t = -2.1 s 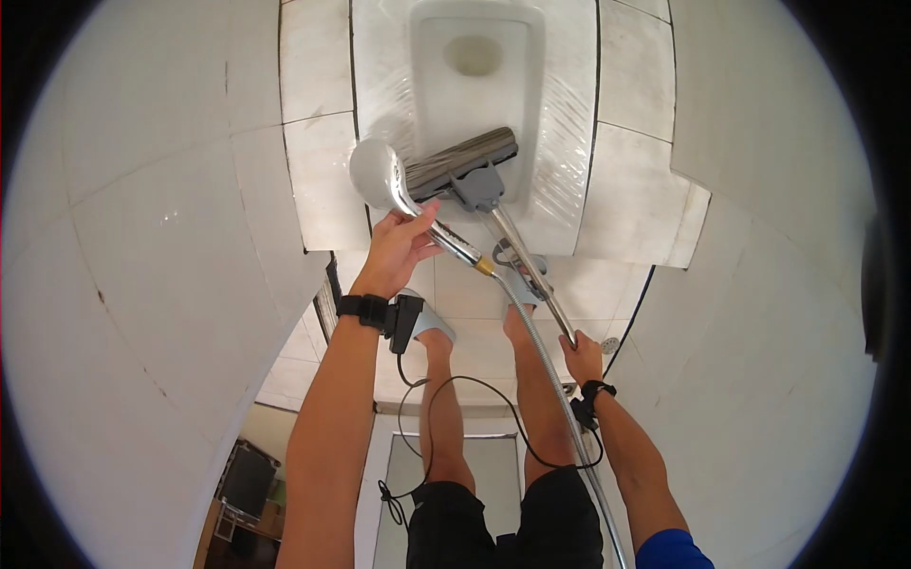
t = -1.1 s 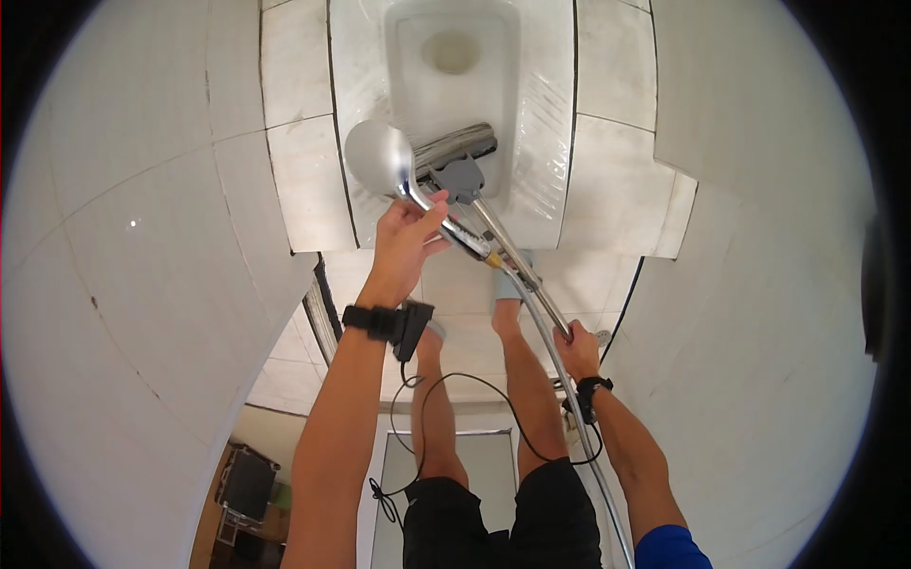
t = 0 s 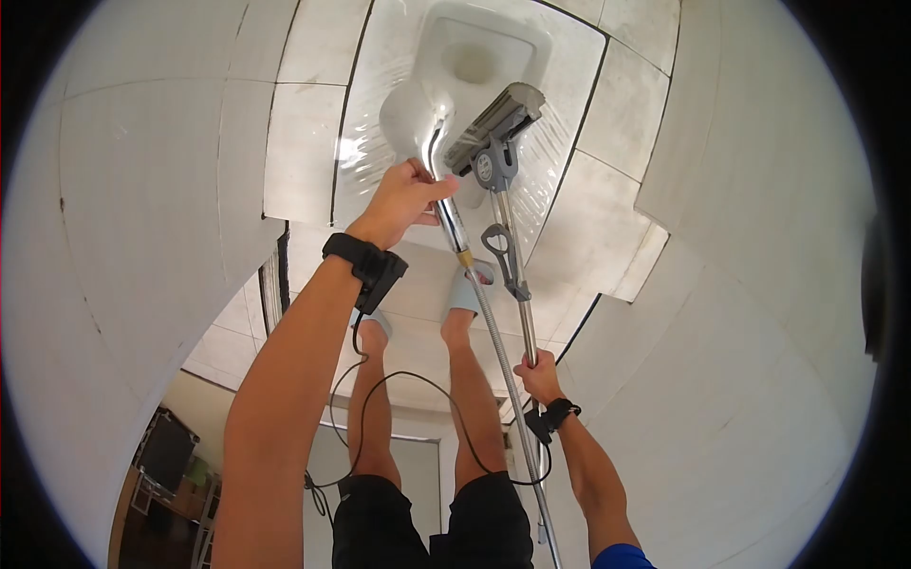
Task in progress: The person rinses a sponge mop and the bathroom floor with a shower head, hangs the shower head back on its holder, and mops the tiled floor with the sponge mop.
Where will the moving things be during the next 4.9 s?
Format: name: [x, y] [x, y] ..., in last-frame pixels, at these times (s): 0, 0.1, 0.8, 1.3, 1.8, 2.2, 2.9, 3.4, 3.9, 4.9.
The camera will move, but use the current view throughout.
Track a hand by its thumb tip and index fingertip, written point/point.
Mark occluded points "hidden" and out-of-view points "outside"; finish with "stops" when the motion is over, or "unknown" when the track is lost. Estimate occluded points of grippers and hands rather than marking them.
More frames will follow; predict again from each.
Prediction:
chrome handheld shower head: [427, 142] [416, 156] [371, 192] [378, 256] [407, 270] [422, 281] [398, 275] [384, 274] [414, 509] hidden
grey sponge mop with metal handle: [508, 235] [509, 236] [547, 297] [642, 425] outside [718, 496] [772, 497] hidden hidden hidden
left hand: [459, 179]/[441, 183] [449, 187]/[433, 190] [419, 252]/[410, 238] [427, 304]/[406, 293] [448, 339]/[429, 323] [453, 341]/[434, 324] [448, 333]/[431, 310] [430, 311]/[429, 278] [474, 511]/[459, 473] unknown
right hand: [518, 366]/[525, 367] [518, 366]/[526, 367] [528, 396]/[537, 398] [560, 440]/[568, 443] [620, 447]/[642, 448] [684, 411]/[694, 402] [738, 388]/[741, 376] outside outside unknown

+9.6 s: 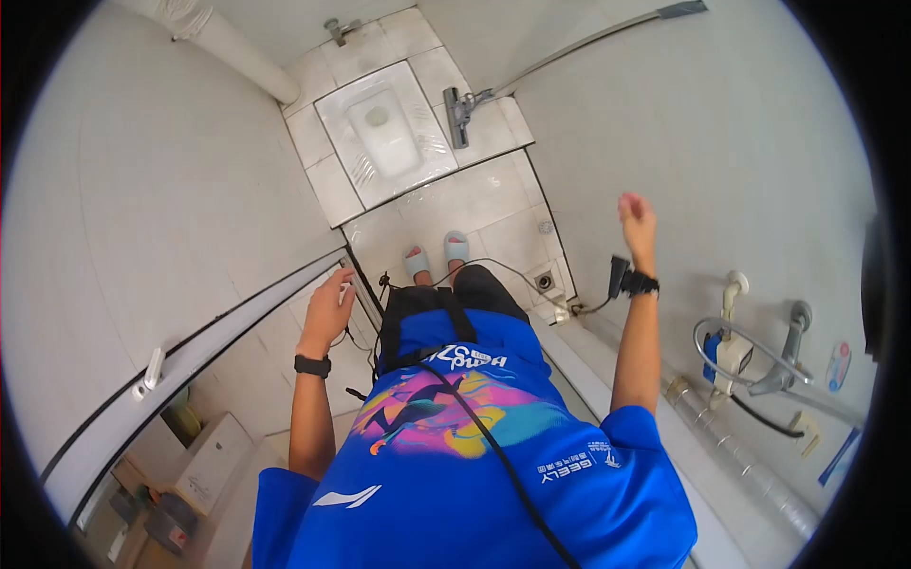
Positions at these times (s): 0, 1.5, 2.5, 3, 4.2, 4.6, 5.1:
grey sponge mop with metal handle: [548, 61] [462, 161] [435, 145] hidden [402, 166] stops
left hand: [353, 289]/[351, 272] [458, 154]/[465, 163] [430, 185]/[431, 194] unknown
right hand: [622, 199]/[623, 195] [450, 200]/[448, 200] [492, 383]/[505, 390] unknown

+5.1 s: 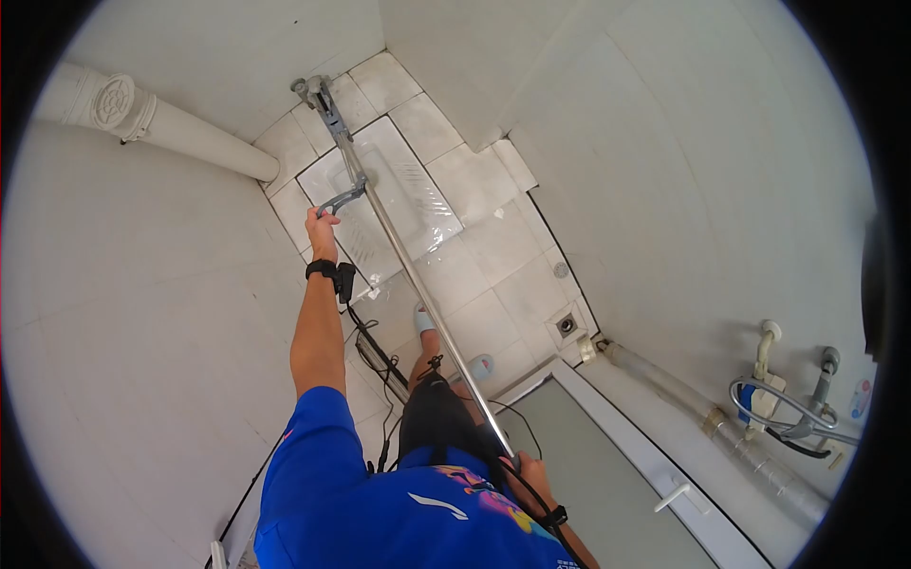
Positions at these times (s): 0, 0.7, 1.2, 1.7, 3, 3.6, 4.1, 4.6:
grey sponge mop with metal handle: [406, 263] [398, 265] [429, 249] [455, 259] [405, 279] [380, 327] [432, 406] [456, 461]
left hand: [334, 219]/[328, 214] [341, 213]/[345, 216] [449, 265]/[453, 273] [481, 289]/[462, 287] [436, 295]/[420, 294] [420, 353]/[415, 345] [454, 427]/[465, 428] [485, 465]/[478, 469]
right hand: [500, 460]/[516, 466] [485, 481]/[501, 478] [501, 428]/[502, 436] [507, 407]/[500, 420] [481, 424]/[488, 423] [456, 454]/[463, 433] [496, 537]/[506, 521] [491, 564]/[503, 552]

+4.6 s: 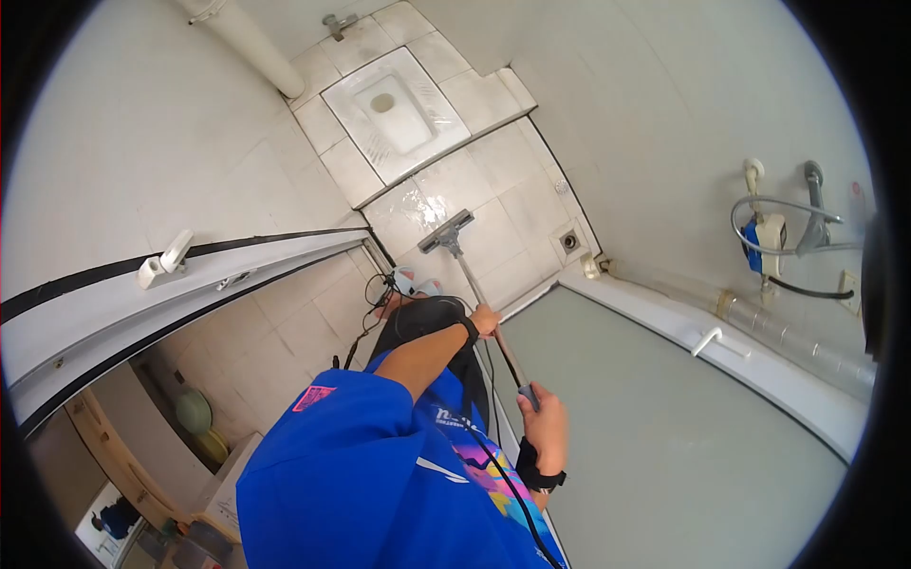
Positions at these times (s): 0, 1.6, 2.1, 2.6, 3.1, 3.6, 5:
grey sponge mop with metal handle: [471, 282] [403, 266] [402, 299] [394, 279] [366, 293] [379, 354] [401, 311]
left hand: [500, 315]/[493, 324] [426, 336]/[431, 331] [431, 375]/[432, 366] [408, 314]/[395, 311] [383, 315]/[373, 311] [394, 387]/[388, 381] [410, 354]/[405, 353]
right hand: [521, 397]/[534, 383] [455, 411]/[464, 392] [422, 458]/[434, 447] [396, 415]/[407, 404] [374, 418]/[385, 402] [372, 481]/[385, 473] [405, 428]/[418, 423]

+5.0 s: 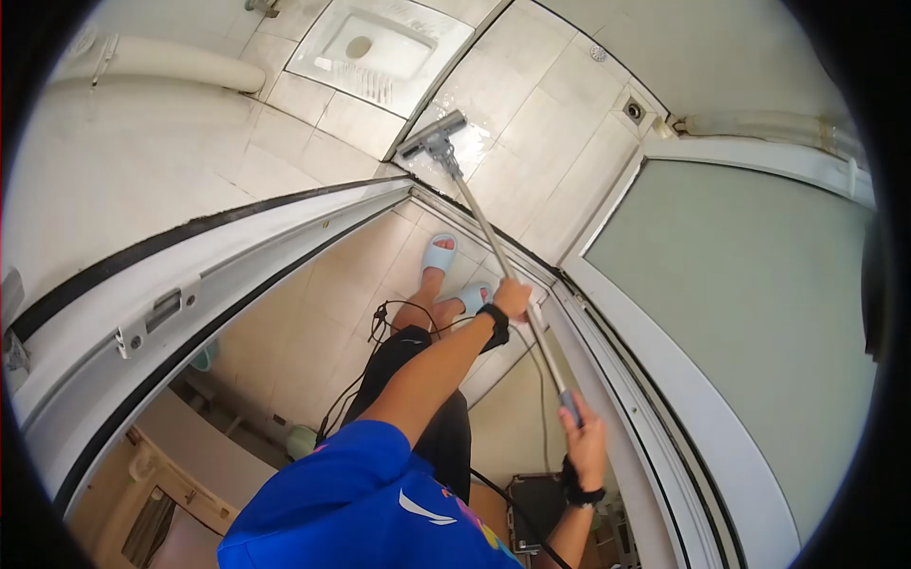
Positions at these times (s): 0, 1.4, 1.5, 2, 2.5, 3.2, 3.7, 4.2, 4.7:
grey sponge mop with metal handle: [497, 249] [478, 252] [490, 241] [522, 183] [521, 180] [562, 154] [564, 152] [677, 135] [597, 133]
left hand: [526, 302]/[518, 302] [491, 299]/[478, 298] [503, 285]/[498, 278] [549, 239]/[538, 229] [559, 232]/[554, 225] [612, 178]/[605, 178] [622, 163]/[609, 164] [685, 159]/[676, 154] [590, 153]/[579, 145]
right hand: [563, 412]/[576, 397] [513, 452]/[529, 426] [539, 449]/[552, 430] [707, 365]/[698, 370] [717, 317]/[708, 328] [831, 183]/[824, 202] [799, 113]/[798, 120] [841, 221]/[839, 230] [780, 142]/[780, 166]

